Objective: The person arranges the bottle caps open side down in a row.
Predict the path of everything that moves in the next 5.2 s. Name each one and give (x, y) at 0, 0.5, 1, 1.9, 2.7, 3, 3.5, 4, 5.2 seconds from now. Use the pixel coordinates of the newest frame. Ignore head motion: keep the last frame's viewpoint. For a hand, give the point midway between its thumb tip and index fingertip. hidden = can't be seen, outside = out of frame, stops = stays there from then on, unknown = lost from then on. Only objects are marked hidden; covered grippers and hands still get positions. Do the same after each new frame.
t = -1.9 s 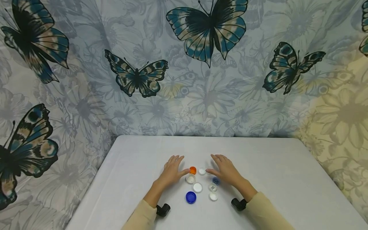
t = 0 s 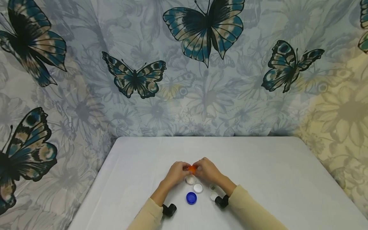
orange bottle cap: (193, 170) (193, 167) (197, 167) (198, 166) (197, 169) (194, 168) (182, 161) (169, 156) (162, 154)
left hand: (196, 171) (198, 168) (202, 168) (201, 166) (202, 171) (199, 170) (186, 162) (173, 158) (170, 154)
right hand: (198, 171) (200, 167) (204, 169) (206, 167) (204, 171) (200, 170) (188, 162) (174, 158) (184, 155)

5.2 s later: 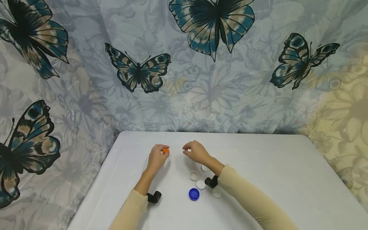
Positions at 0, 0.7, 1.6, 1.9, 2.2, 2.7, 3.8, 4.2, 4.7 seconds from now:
white bottle cap: (194, 176) (194, 176) (194, 175) (194, 176) (194, 175) (195, 172) (202, 169) (202, 168) (201, 166)
left hand: (173, 151) (195, 176) (197, 178) (197, 178) (197, 178) (197, 174) (204, 170) (204, 169) (203, 166)
right hand: (188, 151) (201, 176) (200, 179) (200, 180) (200, 179) (200, 175) (207, 171) stops

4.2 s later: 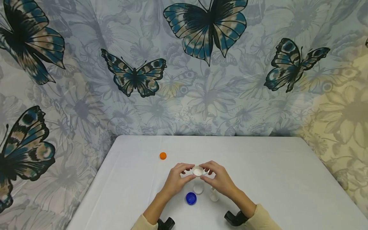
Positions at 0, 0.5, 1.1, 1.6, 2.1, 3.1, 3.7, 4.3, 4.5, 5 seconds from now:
white bottle cap: (198, 171) (197, 169) (198, 169) (198, 170) (198, 174) (197, 173) (188, 164) (176, 154) (172, 152) (170, 154)
left hand: (200, 172) (200, 169) (199, 169) (201, 171) (202, 176) (201, 175) (192, 165) (179, 156) (177, 155) (175, 156)
right hand: (205, 173) (206, 172) (206, 170) (205, 173) (204, 176) (203, 176) (194, 166) (181, 156) (178, 155) (176, 155)

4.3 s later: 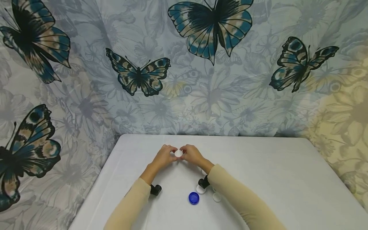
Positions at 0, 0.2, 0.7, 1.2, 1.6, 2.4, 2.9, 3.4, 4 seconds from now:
left hand: (182, 155) (180, 154) (178, 155) (188, 150) (201, 159) (209, 172) (209, 172) (208, 170) (206, 169)
right hand: (184, 155) (181, 154) (179, 155) (199, 146) (207, 152) (211, 172) (212, 173) (210, 171) (208, 170)

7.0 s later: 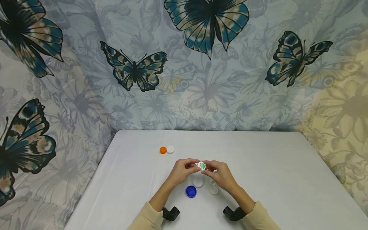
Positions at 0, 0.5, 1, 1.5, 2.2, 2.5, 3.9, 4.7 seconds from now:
white bottle cap with green logo: (202, 165) (202, 165) (200, 160) (192, 151) (180, 147) stops
left hand: (205, 167) (206, 167) (204, 162) (196, 153) (184, 149) (182, 149) (211, 163) (214, 165)
right hand: (207, 169) (207, 168) (206, 163) (197, 154) (185, 149) (183, 149) (218, 164) (217, 166)

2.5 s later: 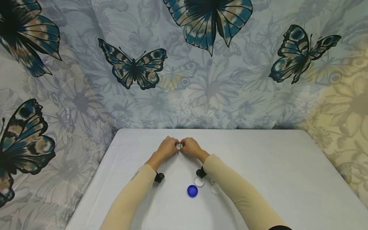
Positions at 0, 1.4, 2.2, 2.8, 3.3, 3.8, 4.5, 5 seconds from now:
left hand: (183, 148) (212, 162) (215, 164) (216, 164) (212, 164) (210, 164) stops
right hand: (185, 148) (219, 163) (219, 165) (219, 163) (215, 164) stops

